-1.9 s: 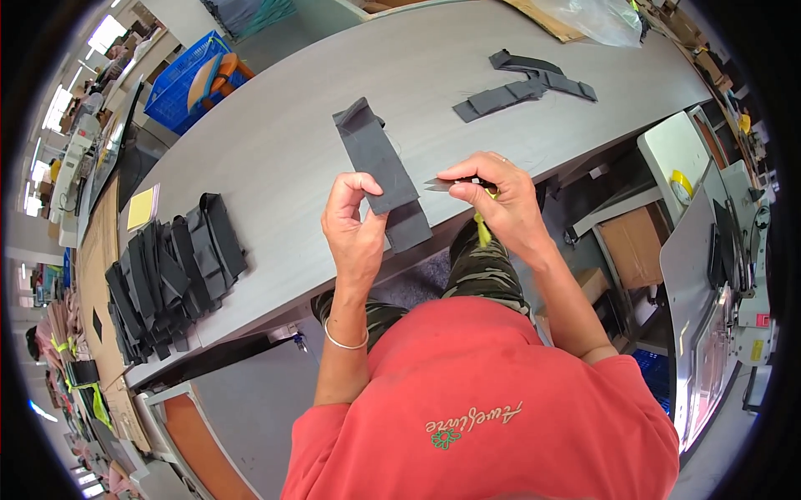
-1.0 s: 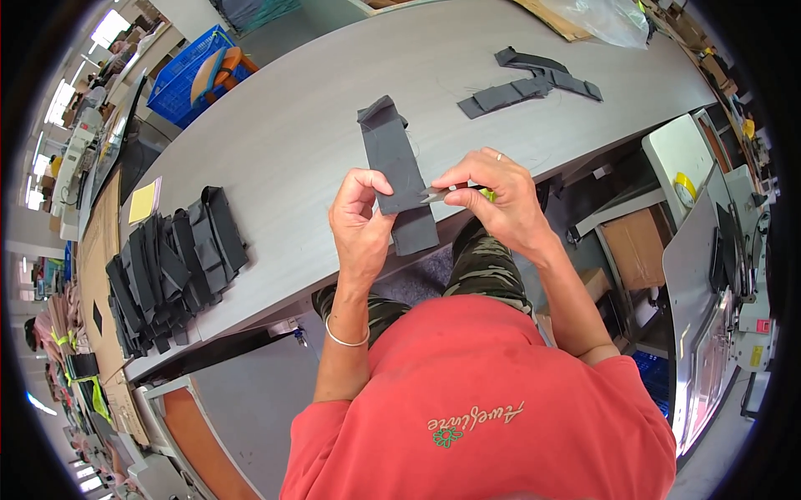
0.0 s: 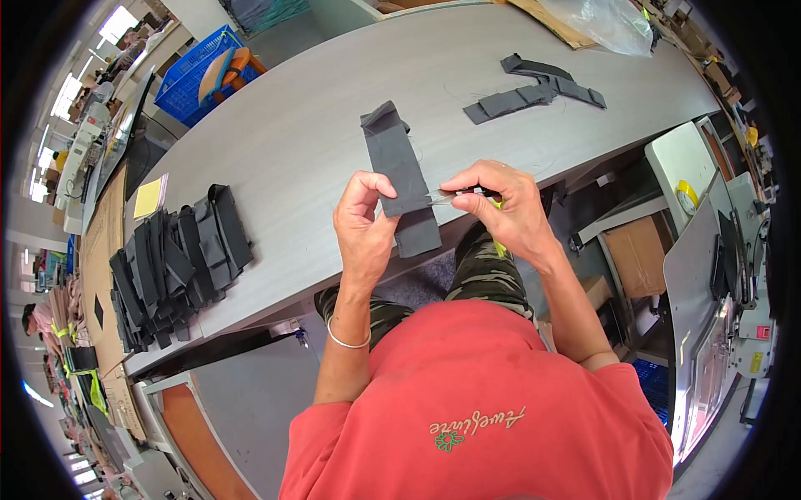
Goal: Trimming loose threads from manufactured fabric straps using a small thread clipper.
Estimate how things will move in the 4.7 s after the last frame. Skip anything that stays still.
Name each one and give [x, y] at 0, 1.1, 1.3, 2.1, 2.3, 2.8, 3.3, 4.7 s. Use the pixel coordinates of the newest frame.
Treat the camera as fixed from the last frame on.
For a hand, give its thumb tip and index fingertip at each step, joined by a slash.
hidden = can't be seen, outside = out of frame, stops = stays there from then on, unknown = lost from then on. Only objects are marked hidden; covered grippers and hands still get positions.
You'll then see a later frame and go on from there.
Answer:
dark gray fabric strap: [400, 177] [400, 180] [400, 180] [404, 181] [405, 183] [395, 195] [400, 190] [414, 178]
thread clipper with yellow ribbon: [461, 195] [458, 195] [457, 195] [440, 207] [448, 200] [437, 237] [431, 232] [448, 191]
left hand: [404, 198]/[387, 194] [403, 198]/[387, 195] [403, 197]/[387, 195] [407, 203]/[397, 199] [407, 201]/[398, 199] [385, 200]/[370, 192] [390, 200]/[391, 187] [427, 208]/[424, 194]
right hand: [457, 199]/[450, 187] [459, 199]/[453, 188] [459, 199]/[451, 187] [442, 211]/[441, 202] [446, 204]/[442, 193] [425, 237]/[423, 228] [428, 233]/[418, 222] [442, 198]/[439, 185]

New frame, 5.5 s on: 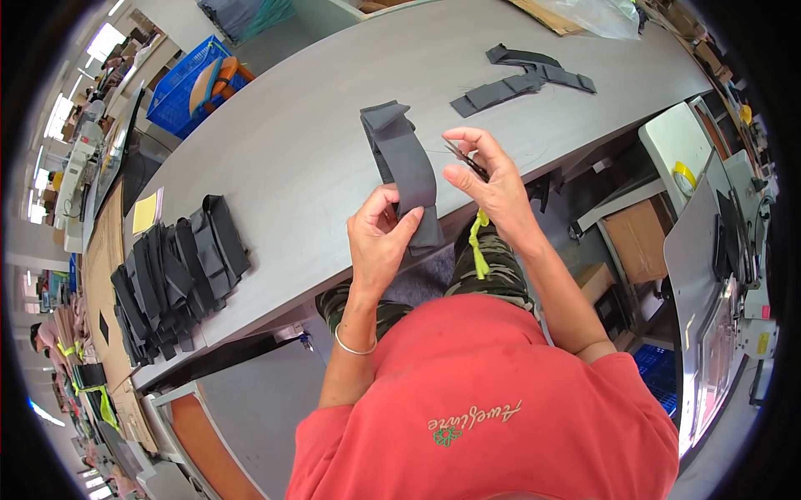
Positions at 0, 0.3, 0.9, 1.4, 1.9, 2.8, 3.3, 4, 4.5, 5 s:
dark gray fabric strap: [409, 172] [416, 167] [426, 177] [390, 187] [398, 193] [410, 203] [411, 205] [411, 204] [408, 200] [401, 206]
thread clipper with yellow ribbon: [469, 161] [476, 148] [454, 182] [425, 205] [430, 209] [452, 205] [442, 207] [446, 200] [427, 206] [452, 185]
left hand: [418, 209]/[414, 199] [421, 212]/[416, 204] [409, 203]/[390, 170] [395, 190]/[379, 178] [399, 185]/[390, 179] [407, 189]/[395, 181] [412, 190]/[396, 183] [411, 188]/[398, 180] [409, 189]/[398, 181] [398, 192]/[383, 182]
right hand: [441, 169]/[445, 142] [449, 150]/[446, 148] [424, 186]/[432, 143] [407, 209]/[400, 181] [439, 214]/[425, 189] [454, 211]/[449, 198] [443, 206]/[441, 203] [446, 201]/[442, 196] [433, 210]/[420, 201] [453, 197]/[430, 185]

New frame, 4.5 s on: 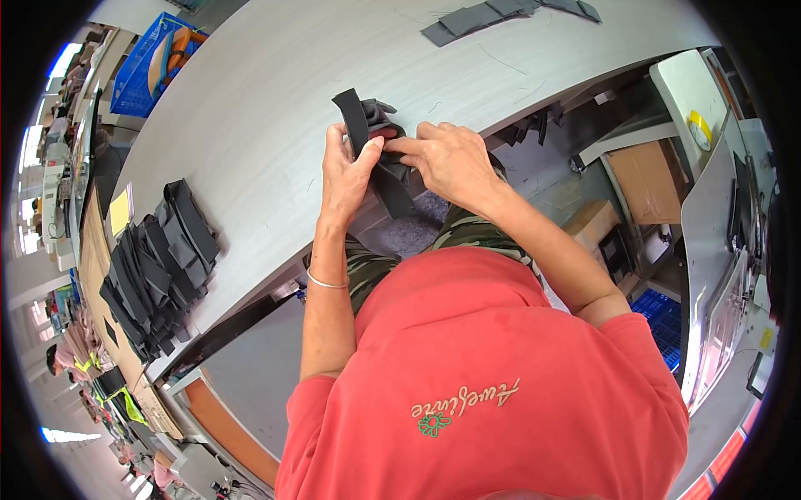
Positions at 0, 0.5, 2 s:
thread clipper with yellow ribbon: [403, 154] [430, 128] [448, 136]
left hand: [378, 137]/[365, 128] [365, 142]/[347, 132] [373, 148]/[357, 140]
right hand: [410, 158]/[394, 149] [432, 142]/[402, 130] [442, 141]/[439, 133]

